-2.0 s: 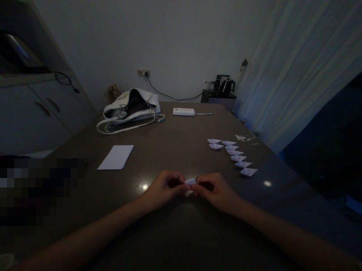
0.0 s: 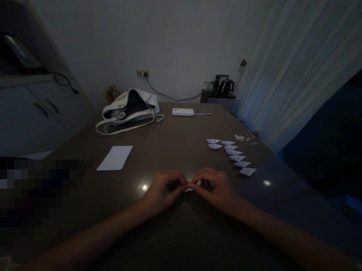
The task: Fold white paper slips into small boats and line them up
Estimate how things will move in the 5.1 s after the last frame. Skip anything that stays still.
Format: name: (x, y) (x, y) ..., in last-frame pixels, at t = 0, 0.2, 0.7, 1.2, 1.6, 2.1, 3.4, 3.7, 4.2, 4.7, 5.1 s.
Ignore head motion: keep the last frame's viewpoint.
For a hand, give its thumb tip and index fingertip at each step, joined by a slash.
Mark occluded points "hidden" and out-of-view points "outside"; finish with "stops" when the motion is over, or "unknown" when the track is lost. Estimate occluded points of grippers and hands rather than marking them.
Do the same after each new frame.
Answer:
white paper boat: (191, 187) (192, 186) (189, 174) (187, 170) (186, 175) (187, 178) (190, 177) (192, 179) (189, 180) (190, 180) (193, 180)
left hand: (190, 186)/(187, 188) (188, 184)/(186, 188) (183, 172)/(181, 173) (179, 166)/(175, 168) (189, 182)/(189, 170) (188, 179)/(189, 177) (189, 179)/(185, 185) (190, 181)/(187, 186) (190, 185)/(184, 192) (187, 180)/(186, 192) (190, 184)/(191, 190)
right hand: (191, 185)/(192, 186) (193, 183)/(192, 184) (198, 174)/(198, 175) (199, 171)/(198, 173) (199, 174)/(199, 176) (196, 178)/(196, 178) (192, 181)/(193, 183) (190, 182)/(195, 189) (193, 178)/(194, 190) (195, 174)/(196, 188) (195, 177)/(192, 183)

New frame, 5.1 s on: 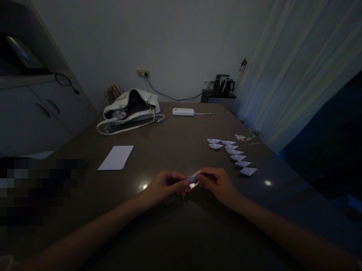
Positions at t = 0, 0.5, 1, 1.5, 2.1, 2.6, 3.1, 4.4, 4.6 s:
white paper boat: (193, 178) (191, 181) (191, 181) (192, 180) (191, 179) (188, 182) (189, 181) (190, 186) (190, 185)
left hand: (191, 182)/(191, 189) (192, 189)/(190, 183) (191, 182)/(190, 180) (191, 180)/(190, 180) (190, 183)/(193, 180) (189, 184)/(191, 182) (191, 183)/(191, 180) (190, 185)/(193, 184) (190, 187)/(194, 182)
right hand: (195, 176)/(193, 182) (191, 185)/(190, 177) (193, 180)/(193, 172) (194, 180)/(191, 179) (190, 181)/(190, 184) (190, 185)/(187, 187) (193, 184)/(187, 179) (194, 186)/(189, 183) (194, 186)/(188, 182)

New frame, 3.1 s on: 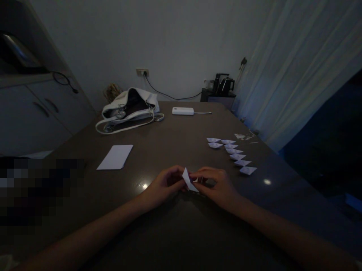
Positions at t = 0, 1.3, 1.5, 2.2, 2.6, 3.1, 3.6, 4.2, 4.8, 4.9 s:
white paper boat: (188, 181) (189, 186) (190, 185) (190, 192) (189, 193) (189, 194) (189, 196) (189, 194) (189, 205) (189, 208)
left hand: (191, 183)/(190, 180) (190, 184)/(193, 184) (190, 187)/(194, 182) (192, 192)/(196, 186) (192, 194)/(195, 188) (191, 194)/(192, 189) (191, 195)/(190, 187) (191, 194)/(191, 184) (192, 203)/(188, 191) (191, 204)/(187, 194)
right hand: (193, 184)/(187, 178) (194, 185)/(189, 183) (194, 185)/(188, 181) (191, 193)/(189, 193) (192, 194)/(190, 196) (191, 196)/(189, 194) (192, 193)/(191, 189) (191, 197)/(186, 194) (195, 187)/(188, 184) (193, 190)/(188, 190)

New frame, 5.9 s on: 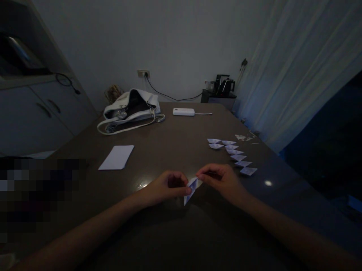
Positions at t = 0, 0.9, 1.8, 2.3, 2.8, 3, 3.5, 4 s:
white paper boat: (191, 189) (193, 184) (189, 194) (192, 196) (217, 150) stops
left hand: (192, 190)/(188, 190) (191, 185)/(193, 186) (192, 191)/(189, 196) (195, 193)/(191, 195) (185, 171)/(184, 178) (187, 172)/(183, 181) stops
right hand: (197, 175)/(196, 176) (196, 184)/(195, 186) (198, 184)/(196, 183) (200, 183)/(199, 184) (227, 147)/(227, 148) (228, 148)/(228, 148) (227, 149)/(227, 149) (222, 152)/(219, 153)

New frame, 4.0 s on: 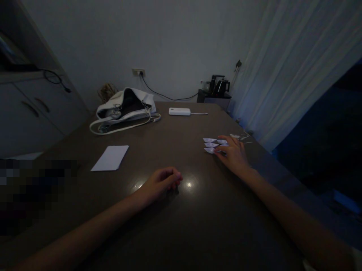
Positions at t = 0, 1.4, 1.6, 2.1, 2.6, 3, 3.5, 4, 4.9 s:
white paper slip: (111, 157) (111, 157) (111, 157) (109, 158) (106, 160) (134, 148) (173, 205) (181, 187) (186, 196)
left hand: (183, 173)/(180, 182) (181, 172)/(180, 180) (149, 171)/(152, 163) (103, 174)/(113, 161) (104, 162)/(109, 162) (130, 152)/(137, 150) (176, 194)/(179, 178) (172, 184)/(171, 183) (181, 212)/(184, 193)
right hand: (217, 152)/(215, 152) (215, 151)/(215, 151) (213, 151)/(215, 152) (207, 159)/(208, 158) (206, 161)/(207, 160) (200, 164)/(199, 154) (188, 188)/(188, 189) (190, 176)/(192, 178) (198, 181)/(192, 182)

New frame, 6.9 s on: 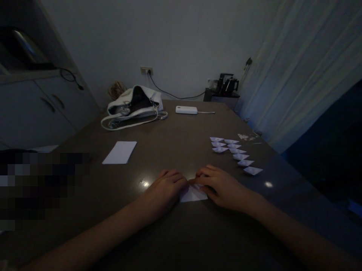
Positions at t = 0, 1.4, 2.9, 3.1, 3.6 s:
white paper slip: (193, 193) (192, 190) (193, 189) (187, 191) (186, 196)
left hand: (184, 189)/(187, 191) (177, 191)/(178, 185) (181, 186)/(181, 184) (178, 179)/(180, 177) (185, 183)/(187, 181)
right hand: (201, 187)/(190, 185) (207, 189)/(202, 189) (201, 188)/(196, 179) (203, 184)/(195, 187) (196, 195)/(191, 195)

